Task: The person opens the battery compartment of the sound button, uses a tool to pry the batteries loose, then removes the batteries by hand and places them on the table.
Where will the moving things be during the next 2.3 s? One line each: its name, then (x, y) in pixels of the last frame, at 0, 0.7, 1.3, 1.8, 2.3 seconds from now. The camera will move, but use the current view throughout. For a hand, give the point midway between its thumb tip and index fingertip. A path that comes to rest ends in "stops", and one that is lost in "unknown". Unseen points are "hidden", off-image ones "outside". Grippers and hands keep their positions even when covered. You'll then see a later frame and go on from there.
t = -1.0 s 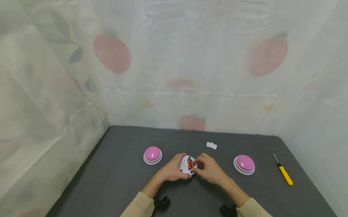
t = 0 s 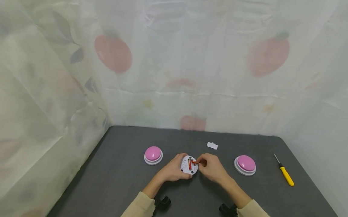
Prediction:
red and orange battery: (196, 162) (201, 156) (209, 148) (212, 149) (212, 149)
right hand: (195, 165) (201, 158) (210, 150) stops

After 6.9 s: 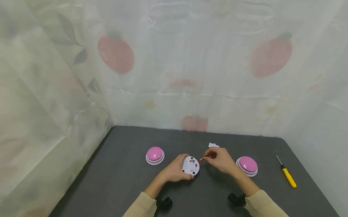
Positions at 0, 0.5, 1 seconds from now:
red and orange battery: (203, 159) (210, 149) (213, 151)
right hand: (202, 159) (210, 149) (213, 151)

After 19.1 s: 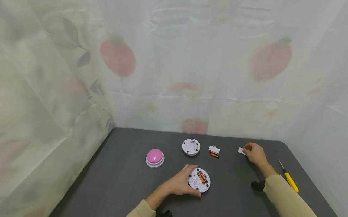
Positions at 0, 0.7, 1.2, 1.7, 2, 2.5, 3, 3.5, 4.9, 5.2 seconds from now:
yellow-handled screwdriver: (289, 177) (289, 177) (289, 177) (289, 177) (289, 177) (290, 177) (285, 175) (268, 171) (238, 167) (234, 168)
right hand: (241, 151) (247, 152) (258, 159) (276, 167) (284, 175) (287, 181) (285, 178) (267, 172) (236, 170) (233, 170)

